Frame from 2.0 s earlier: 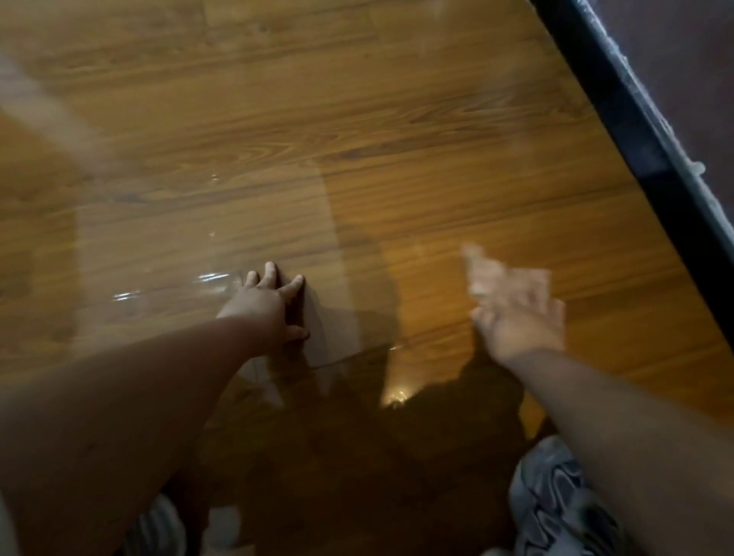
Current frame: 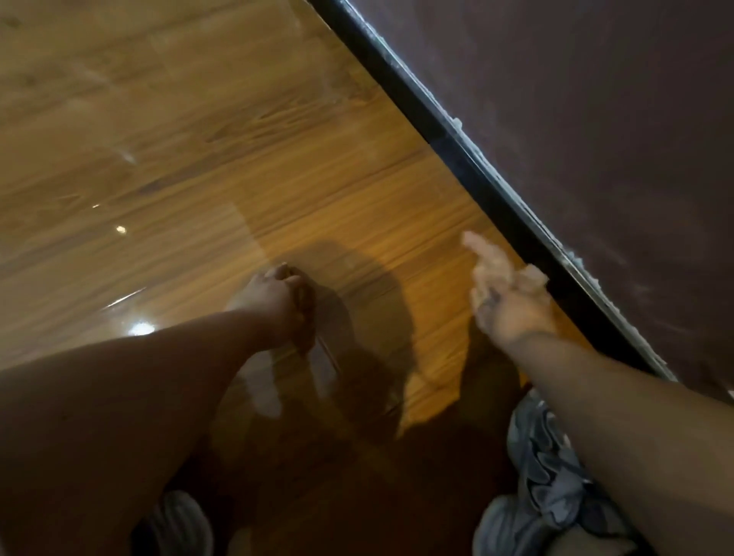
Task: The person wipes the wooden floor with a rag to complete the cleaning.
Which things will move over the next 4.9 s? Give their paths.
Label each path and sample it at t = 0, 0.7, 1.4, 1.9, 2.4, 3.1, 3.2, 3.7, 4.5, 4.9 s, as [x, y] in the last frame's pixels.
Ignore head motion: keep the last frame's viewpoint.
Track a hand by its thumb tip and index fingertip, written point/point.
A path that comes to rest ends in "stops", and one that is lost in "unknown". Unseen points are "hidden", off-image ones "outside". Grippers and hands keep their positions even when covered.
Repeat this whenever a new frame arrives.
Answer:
beige cleaning rag: [502, 271] [465, 247] [517, 260] [427, 154] [424, 164] [320, 265] [311, 274] [313, 283] [336, 151] [370, 92]
left hand: [299, 306]/[305, 274] [278, 264]/[282, 221] [294, 248]/[291, 215] [271, 200]/[267, 175] [248, 196]/[247, 184] [254, 227]/[261, 201] [251, 238]/[262, 208] [241, 253]/[244, 235] [203, 190]/[200, 162] [194, 176]/[178, 149]
right hand: [482, 303]/[490, 280] [425, 283]/[432, 248] [488, 287]/[500, 254] [399, 178]/[406, 156] [416, 200]/[410, 180] [334, 291]/[313, 267] [337, 294]/[308, 266] [307, 325]/[296, 290] [315, 182]/[312, 156] [367, 115]/[366, 95]

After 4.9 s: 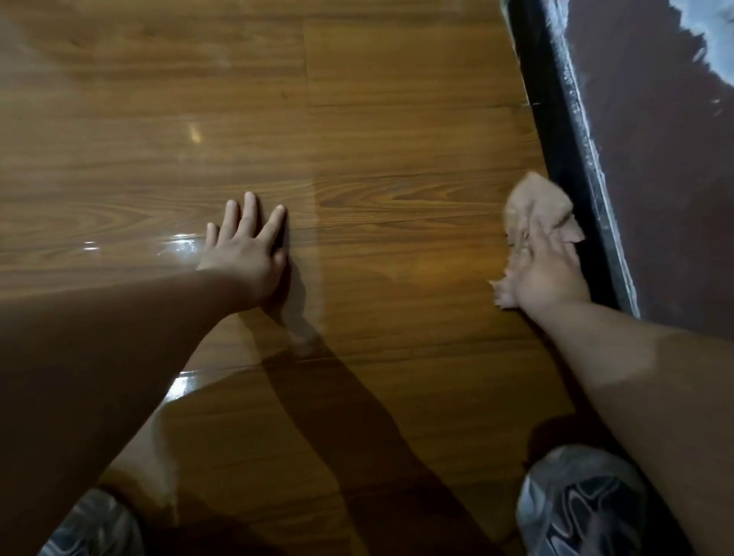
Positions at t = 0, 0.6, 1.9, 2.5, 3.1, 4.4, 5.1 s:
beige cleaning rag: [539, 220] [527, 171] [139, 199] [159, 136] [352, 194] [391, 173] [386, 293]
left hand: [282, 243]/[277, 198] [287, 225]/[272, 182] [187, 195]/[172, 171] [202, 154]/[190, 126] [310, 205]/[315, 149] [275, 213]/[284, 176] [272, 302]/[275, 281]
right hand: [520, 248]/[530, 217] [504, 202]/[515, 170] [391, 180]/[387, 149] [428, 177]/[426, 154] [397, 234]/[396, 200] [394, 207]/[363, 165] [390, 301]/[392, 283]

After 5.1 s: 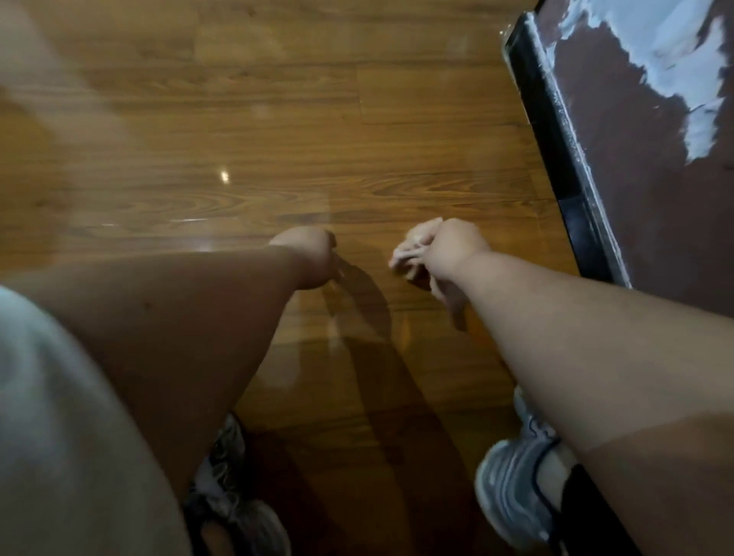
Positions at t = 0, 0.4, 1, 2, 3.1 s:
beige cleaning rag: [422, 254] [431, 231] [443, 200] [490, 114] [414, 45]

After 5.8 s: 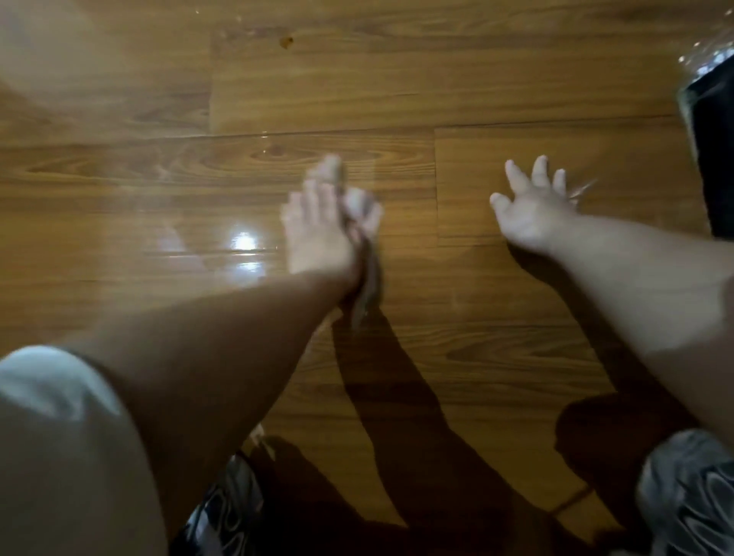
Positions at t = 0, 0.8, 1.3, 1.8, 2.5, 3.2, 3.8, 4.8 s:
beige cleaning rag: [347, 212] [292, 305] [301, 286] [330, 254] [199, 194] [337, 40] [274, 32] [234, 53]
left hand: [353, 216]/[321, 177] [276, 326]/[275, 272] [303, 281]/[311, 276] [169, 233]/[176, 238] [134, 184]/[152, 158] [140, 135]/[131, 99] [105, 127]/[97, 98] [13, 159]/[15, 137]
right hand: [492, 194]/[509, 161] [364, 281]/[378, 250] [292, 303]/[306, 241] [292, 295]/[290, 244] [224, 221]/[191, 187] [329, 70]/[338, 24] [238, 60]/[251, 30] [222, 85]/[229, 51]

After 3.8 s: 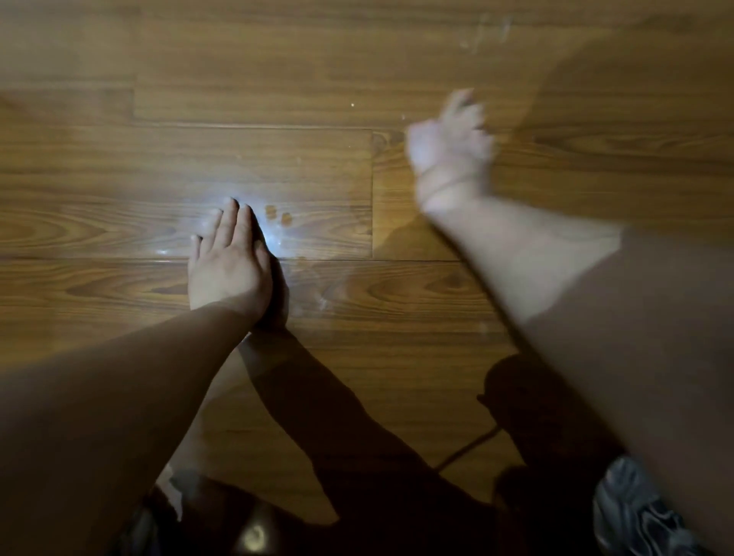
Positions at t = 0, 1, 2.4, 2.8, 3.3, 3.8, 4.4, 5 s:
beige cleaning rag: [450, 133] [408, 159] [150, 318] [176, 381] [127, 358] [141, 368] outside outside
left hand: [255, 238]/[241, 199] [149, 276]/[144, 243] [160, 350]/[169, 309] [176, 429]/[207, 391] [138, 387]/[145, 338] [151, 416]/[178, 368] [34, 397]/[12, 351] outside
right hand: [403, 160]/[415, 123] [390, 192]/[395, 150] [305, 293]/[310, 253] [219, 435]/[232, 355] [237, 449]/[238, 359] [236, 449]/[236, 355] [157, 397]/[172, 333] [148, 343]/[129, 294]

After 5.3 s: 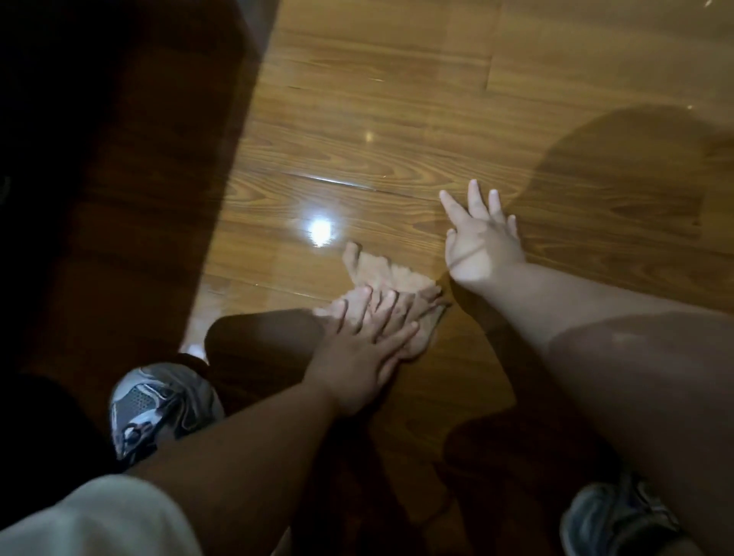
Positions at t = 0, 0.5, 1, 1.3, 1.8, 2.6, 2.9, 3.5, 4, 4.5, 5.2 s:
beige cleaning rag: [390, 292] [303, 312] [177, 333] [177, 329] [140, 268] [308, 179] [165, 167] [360, 247] [508, 219] [476, 234] [665, 220]
left hand: [386, 333]/[394, 295] [335, 355]/[332, 312] [247, 346]/[213, 323] [225, 353]/[209, 327] [192, 252]/[174, 260] [330, 213]/[347, 178] [195, 174]/[171, 152] [353, 257]/[357, 219] [377, 199]/[385, 204] [332, 224]/[337, 189] [366, 194]/[356, 140]
right hand: [452, 227]/[443, 188] [361, 231]/[345, 198] [340, 247]/[328, 210] [315, 248]/[297, 211] [333, 221]/[323, 178] [391, 166]/[396, 138] [404, 195]/[409, 168] [365, 289]/[379, 237] [512, 237]/[530, 211] [474, 257]/[474, 232] [628, 232]/[648, 202]

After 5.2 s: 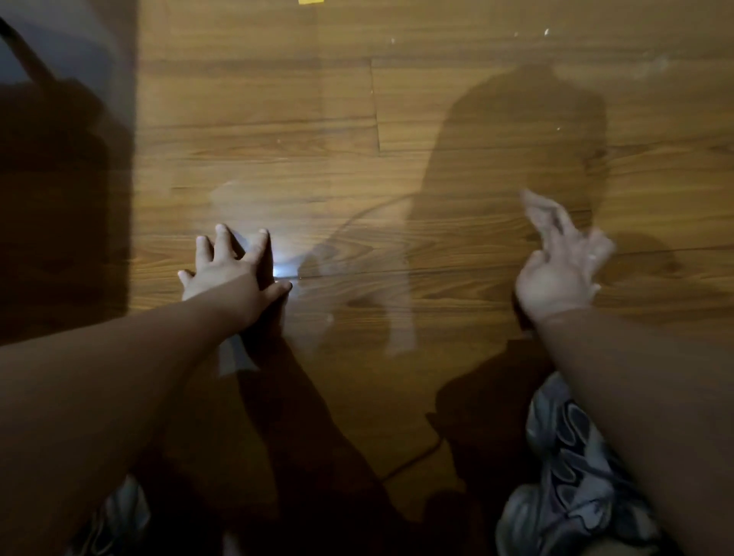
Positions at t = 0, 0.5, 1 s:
beige cleaning rag: [567, 235] [460, 200] [365, 179]
left hand: [288, 276]/[261, 223] [305, 263]/[270, 197] [286, 234]/[235, 187]
right hand: [540, 252]/[548, 220] [460, 233]/[441, 204] [382, 215]/[355, 187]

